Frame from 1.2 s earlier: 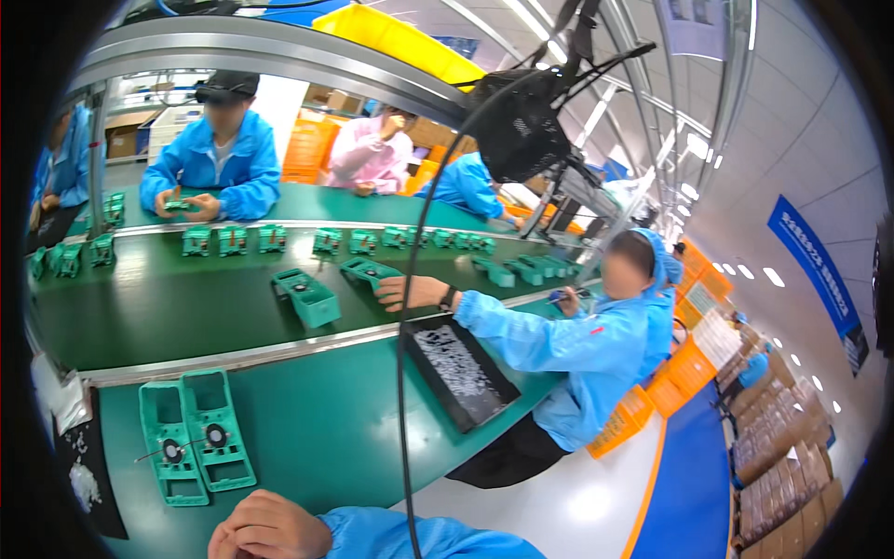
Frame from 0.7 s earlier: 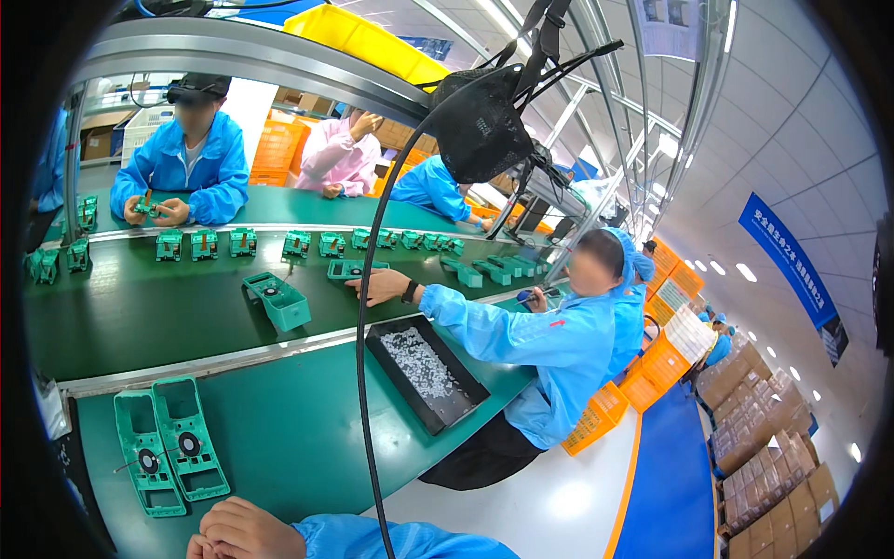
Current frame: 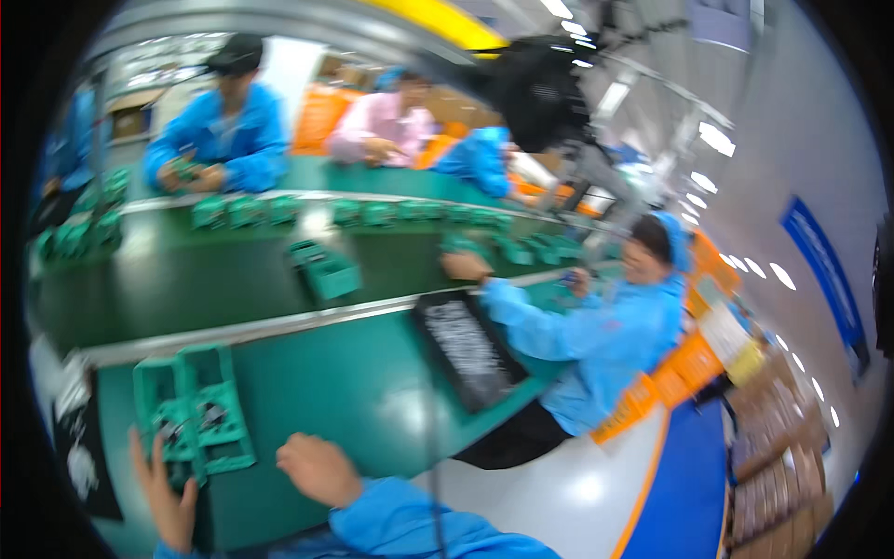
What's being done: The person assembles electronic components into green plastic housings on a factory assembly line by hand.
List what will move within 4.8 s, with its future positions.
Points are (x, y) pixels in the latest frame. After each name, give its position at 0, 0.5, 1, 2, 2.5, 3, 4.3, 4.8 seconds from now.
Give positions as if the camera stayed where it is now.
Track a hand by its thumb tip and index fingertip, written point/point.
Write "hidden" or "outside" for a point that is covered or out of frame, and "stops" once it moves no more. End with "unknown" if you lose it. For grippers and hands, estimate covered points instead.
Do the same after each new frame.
green plastic housing with black fan: (215, 408) (215, 408) (215, 408) (231, 407) (231, 407) (236, 406) (228, 407) (248, 408)
left hand: (182, 487)/(156, 439) (212, 482)/(174, 450) (262, 517)/(273, 515) (299, 491)/(277, 461) (297, 492)/(275, 461) unknown
right hand: (286, 464)/(289, 460) (303, 445)/(304, 442) (266, 512)/(258, 509) (245, 383)/(251, 384) (244, 379)/(251, 382) (244, 379)/(248, 383) (240, 382)/(239, 375) (243, 366)/(234, 371)

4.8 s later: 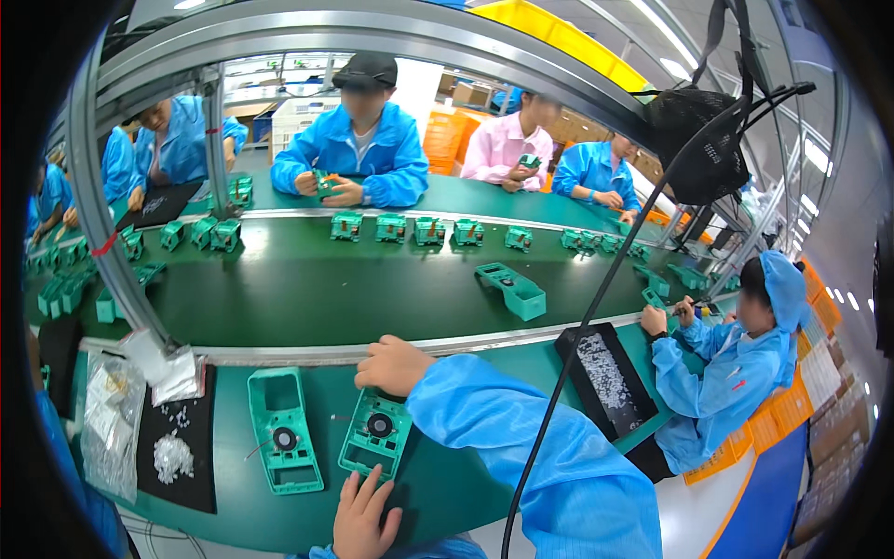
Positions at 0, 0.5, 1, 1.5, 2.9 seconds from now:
green plastic housing with black fan: (284, 430) (284, 430) (293, 432) (379, 456) (361, 484)
green plastic housing with black fan: (380, 423) (432, 291) stops
left hand: (394, 511)/(389, 487) (398, 510)/(391, 485) (312, 511)/(305, 501) (200, 476)/(195, 475) (268, 513)/(270, 518)
right hand: (377, 382)/(366, 386) (457, 286)/(462, 287) (317, 404)/(317, 364) (404, 427)/(398, 386) (385, 510)/(378, 490)

